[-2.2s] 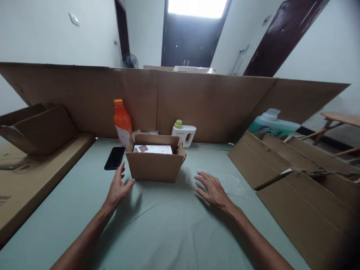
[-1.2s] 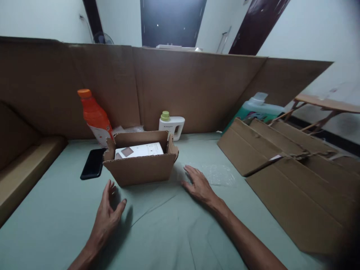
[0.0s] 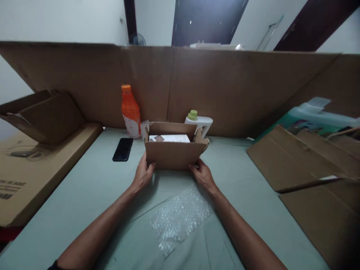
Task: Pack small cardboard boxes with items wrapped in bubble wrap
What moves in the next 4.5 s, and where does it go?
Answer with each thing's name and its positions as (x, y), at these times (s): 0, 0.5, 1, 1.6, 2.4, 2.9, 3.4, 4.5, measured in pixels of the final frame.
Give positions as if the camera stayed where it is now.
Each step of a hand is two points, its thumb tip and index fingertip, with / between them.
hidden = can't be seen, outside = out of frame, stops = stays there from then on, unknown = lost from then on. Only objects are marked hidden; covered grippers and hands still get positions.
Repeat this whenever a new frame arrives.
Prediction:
clear bubble wrap sheet: (180, 219) (182, 215) (168, 225) (170, 218) (166, 221) (165, 220) (163, 228) (180, 249)
left hand: (154, 162)/(152, 150) (152, 224)/(155, 213) (148, 265)/(154, 247) (150, 253)/(152, 220) (153, 260)/(159, 236) (154, 238)/(157, 222) (151, 237)/(155, 221) (162, 228)/(167, 202)
right hand: (189, 163)/(187, 158) (208, 192)/(208, 190) (186, 192)/(180, 183) (178, 247)/(175, 226) (177, 252)/(169, 247) (178, 250)/(170, 240) (175, 253)/(169, 240) (188, 244)/(187, 240)

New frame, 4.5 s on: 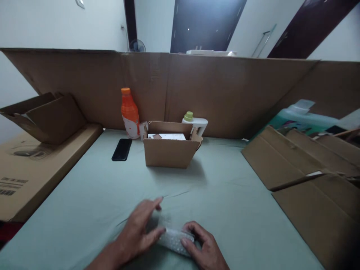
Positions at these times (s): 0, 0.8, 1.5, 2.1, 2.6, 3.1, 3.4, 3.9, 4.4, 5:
small cardboard box holding a white carton: (170, 146) (162, 176) (160, 175) (157, 177) (161, 178) (149, 180) (153, 180) (155, 179) (161, 184) (153, 186)
clear bubble wrap sheet: (175, 240) (236, 219) (189, 171) (186, 172) (178, 180) stops
left hand: (159, 221)/(163, 196) (134, 193)/(145, 190) (132, 196)/(142, 190) (130, 195)/(138, 182) (141, 196)/(135, 182) (129, 198)/(124, 187) (131, 195)/(128, 182) (126, 202)/(118, 186) (130, 179)/(123, 167) (131, 230)/(127, 214)
right hand: (184, 237)/(183, 234) (248, 208)/(245, 206) (194, 162)/(194, 165) (189, 168)/(186, 169) (183, 198)/(182, 185) (172, 204)/(173, 184) (184, 214)/(184, 193) (185, 203)/(184, 180) (180, 209)/(176, 197) (169, 234)/(163, 210)

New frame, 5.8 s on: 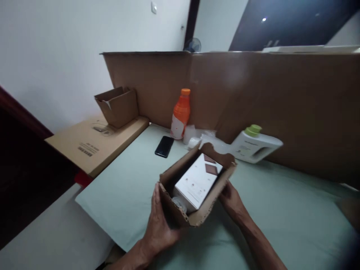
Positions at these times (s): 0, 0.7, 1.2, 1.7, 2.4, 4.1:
small cardboard box holding a white carton: (196, 186) (129, 120) (131, 111) (131, 111) (132, 112) hidden
right hand: (211, 186)/(211, 173) (143, 125)/(147, 112) (140, 139)/(139, 131) (151, 159)/(150, 155) (158, 172)/(156, 167) unknown

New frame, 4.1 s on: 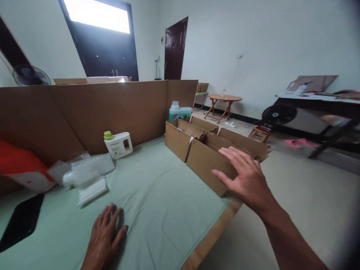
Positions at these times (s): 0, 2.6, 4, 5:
small cardboard box holding a red snack bag: (213, 161) (42, 236) (75, 187) (75, 187)
clear bubble wrap sheet: (93, 192) (93, 192) (93, 192) (138, 187)
left hand: (121, 226)/(120, 211) outside unknown
right hand: (217, 173)/(218, 155) (119, 230)/(110, 203) (130, 184)/(127, 172) (144, 188)/(142, 190)

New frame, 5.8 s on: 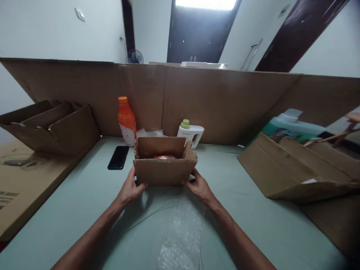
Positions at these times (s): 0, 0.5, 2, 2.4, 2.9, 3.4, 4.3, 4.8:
small cardboard box holding a red snack bag: (164, 163) (170, 164) (167, 158) (167, 158) (167, 158) (167, 158) (167, 158) (171, 158)
clear bubble wrap sheet: (183, 236) (183, 236) (170, 229) (166, 224) (164, 233) (161, 239) (173, 246) (194, 144)
right hand: (184, 180)/(185, 168) (182, 183)/(183, 176) (184, 252)/(180, 255) (181, 266)/(173, 251) (179, 248)/(173, 237) (171, 245)/(164, 235) (181, 245)/(183, 245) (198, 149)/(200, 147)

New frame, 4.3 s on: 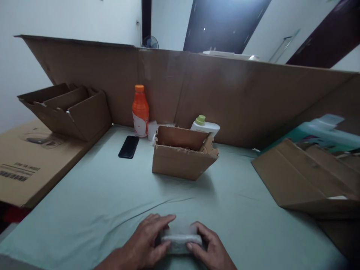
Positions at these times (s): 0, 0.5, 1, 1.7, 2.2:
small cardboard box holding a red snack bag: (182, 154) (184, 154) (185, 152) (185, 154) (154, 180)
clear bubble wrap sheet: (181, 240) (216, 143) (166, 145) (168, 143) (168, 143)
left hand: (165, 237)/(174, 212) (159, 160)/(166, 159) (160, 160)/(167, 157) (171, 165)/(161, 144) (130, 217)/(115, 191)
right hand: (188, 240)/(190, 240) (222, 149)/(222, 146) (170, 145)/(164, 145) (200, 170)/(201, 164) (176, 193)/(176, 186)

